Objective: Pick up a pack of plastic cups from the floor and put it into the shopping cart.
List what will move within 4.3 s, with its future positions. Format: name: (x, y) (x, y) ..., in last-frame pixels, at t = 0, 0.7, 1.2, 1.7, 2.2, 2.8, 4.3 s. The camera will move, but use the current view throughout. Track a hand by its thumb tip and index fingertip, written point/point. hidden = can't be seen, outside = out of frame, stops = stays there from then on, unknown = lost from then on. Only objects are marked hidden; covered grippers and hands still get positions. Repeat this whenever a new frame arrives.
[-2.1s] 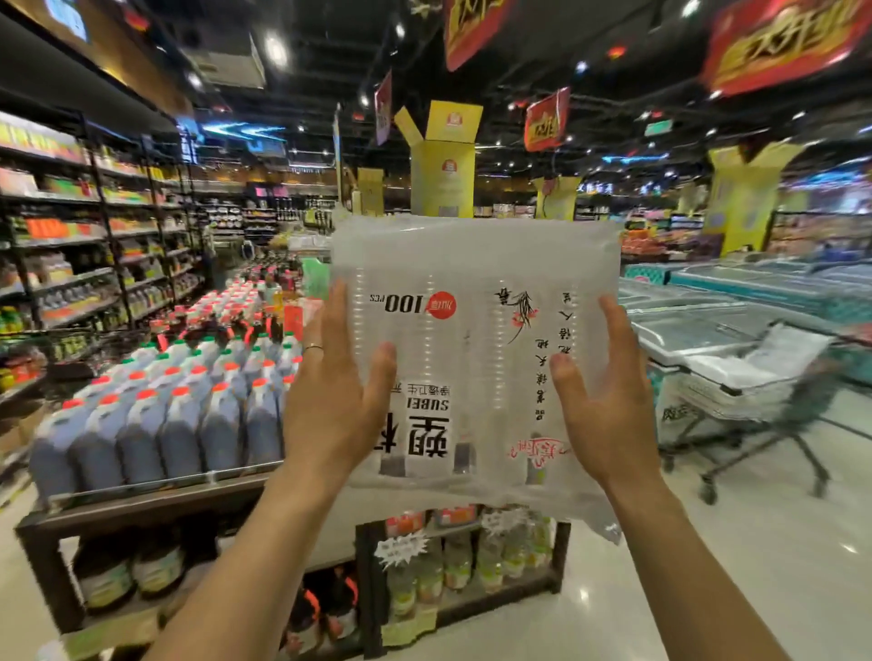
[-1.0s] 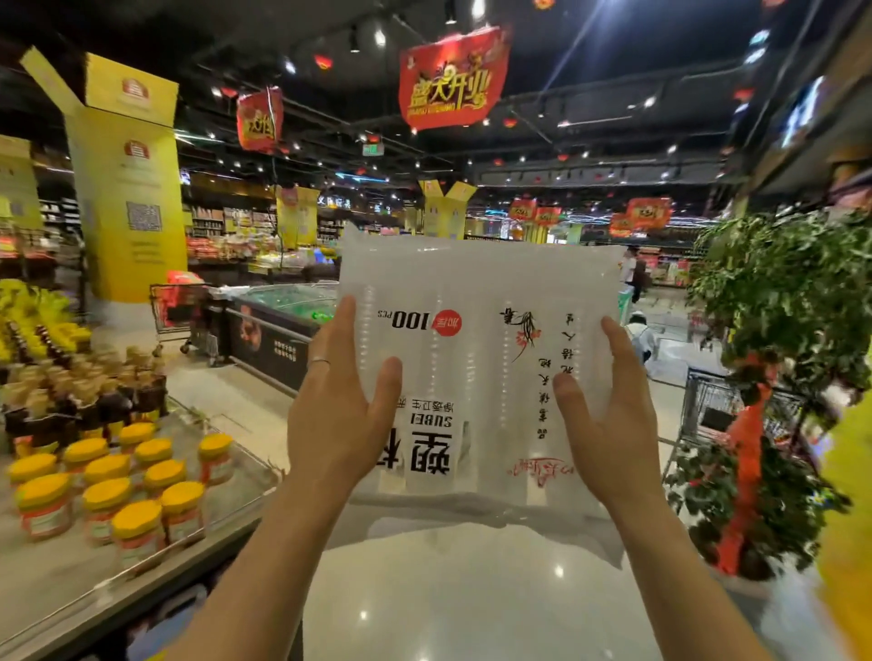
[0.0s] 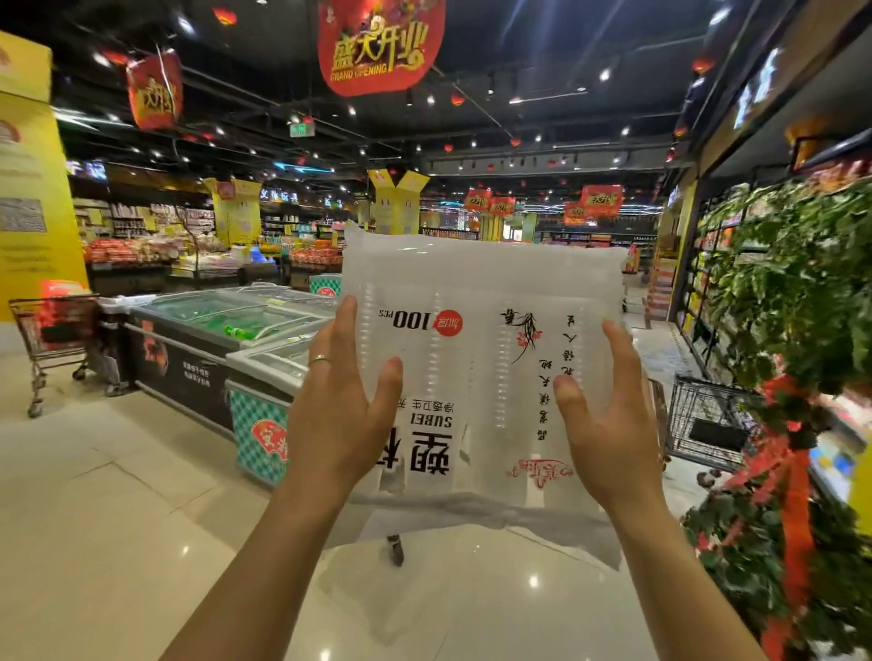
clear pack of plastic cups: (480, 386) (539, 333) (509, 306) (503, 296) (501, 284) (466, 288) (427, 354)
left hand: (394, 351)/(347, 291) (495, 315)/(467, 280) (481, 294)/(461, 272) (479, 286)/(466, 269) (480, 283)/(466, 270) (448, 292)/(434, 282) (419, 371)/(412, 375)
right hand: (564, 372)/(605, 316) (586, 324)/(607, 295) (540, 298)/(554, 279) (528, 292)/(538, 276) (514, 284)/(520, 270) (477, 287)/(480, 276) (431, 348)/(426, 345)

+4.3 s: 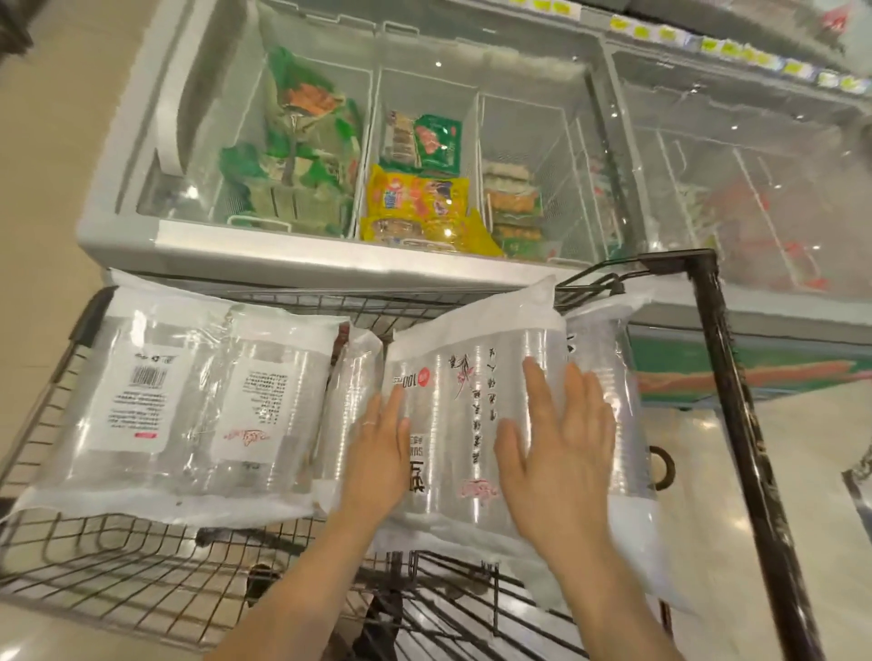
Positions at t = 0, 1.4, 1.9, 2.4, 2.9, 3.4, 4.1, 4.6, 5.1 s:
clear pack of plastic cups: (470, 416) outside hidden hidden hidden hidden hidden hidden hidden

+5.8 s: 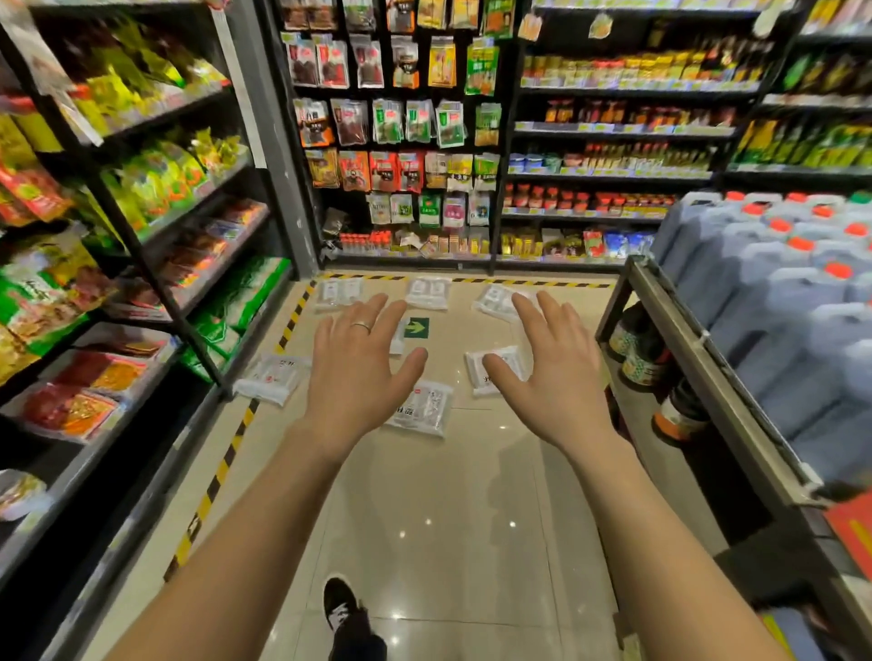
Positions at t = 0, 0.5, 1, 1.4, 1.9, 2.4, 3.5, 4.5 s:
clear pack of plastic cups: (421, 406) (421, 406) (421, 406) (421, 406) (421, 406) (421, 406) (429, 330) (432, 45)
left hand: (421, 346)/(400, 304) (392, 247)/(386, 232) (417, 242)/(410, 234) (450, 250)/(442, 248) (428, 306)/(420, 303) (407, 373)/(401, 367) (411, 319)/(403, 312) (406, 42)/(393, 13)
right hand: (492, 353)/(517, 294) (420, 250)/(443, 230) (438, 245)/(453, 238) (465, 253)/(476, 250) (451, 316)/(462, 314) (434, 384)/(445, 378) (446, 324)/(457, 316) (466, 46)/(485, 21)

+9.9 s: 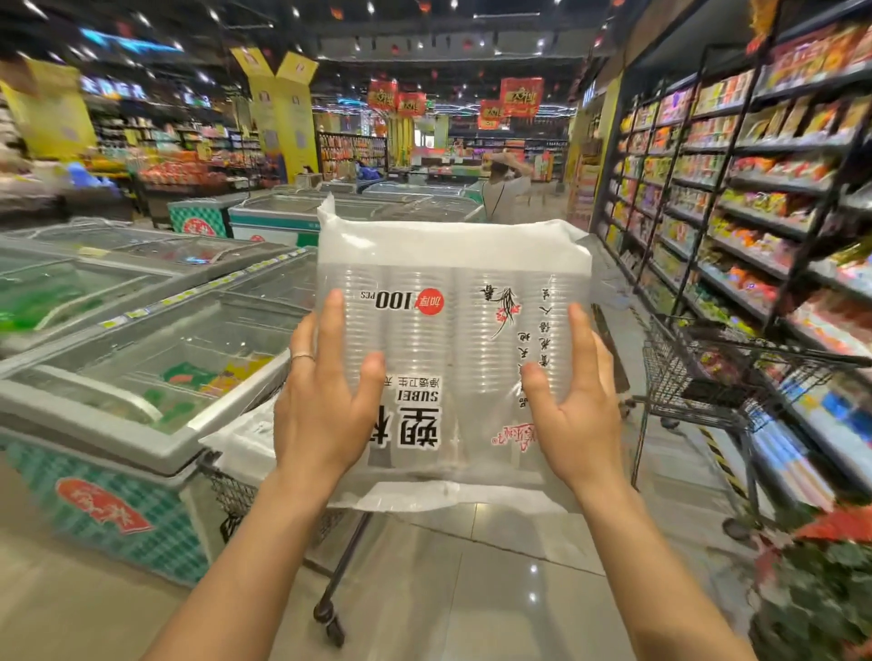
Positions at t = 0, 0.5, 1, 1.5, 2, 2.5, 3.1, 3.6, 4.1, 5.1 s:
clear pack of plastic cups: (454, 364) (447, 278) (405, 269) (365, 269) (341, 300) (328, 337) (328, 343) (330, 347) (330, 347) hidden
left hand: (374, 352)/(332, 285) (405, 276)/(378, 241) (369, 271)/(346, 249) (336, 276)/(312, 266) (319, 321)/(299, 320) (316, 360)/(300, 365) (314, 369)/(299, 373) (307, 332)/(286, 340) (281, 268)/(250, 266) (237, 287)/(145, 279)
right hand: (532, 361)/(575, 301) (485, 274)/(503, 240) (431, 263)/(442, 235) (390, 257)/(391, 245) (357, 283)/(346, 274) (333, 318)/(323, 314) (336, 323)/(327, 318) (329, 301)/(319, 292) (302, 251)/(285, 239) (221, 243)/(170, 198)

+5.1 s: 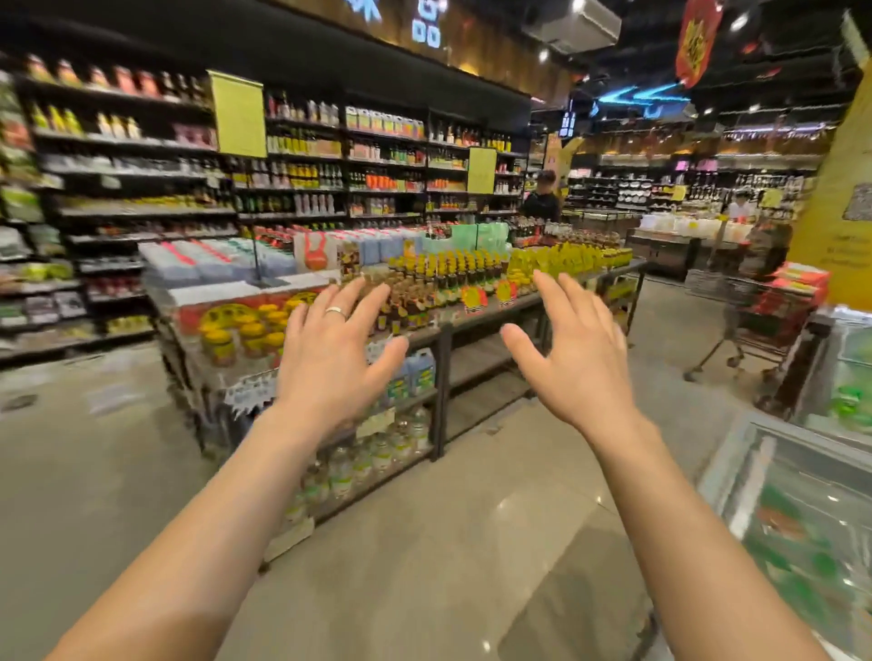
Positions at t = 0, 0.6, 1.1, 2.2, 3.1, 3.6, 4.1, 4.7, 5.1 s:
left hand: (402, 338)/(381, 293) (115, 300)/(87, 265) (57, 275)/(18, 256) outside outside outside outside outside outside
right hand: (509, 324)/(538, 270) (200, 286)/(218, 253) (126, 261)/(137, 231) outside outside outside outside outside outside

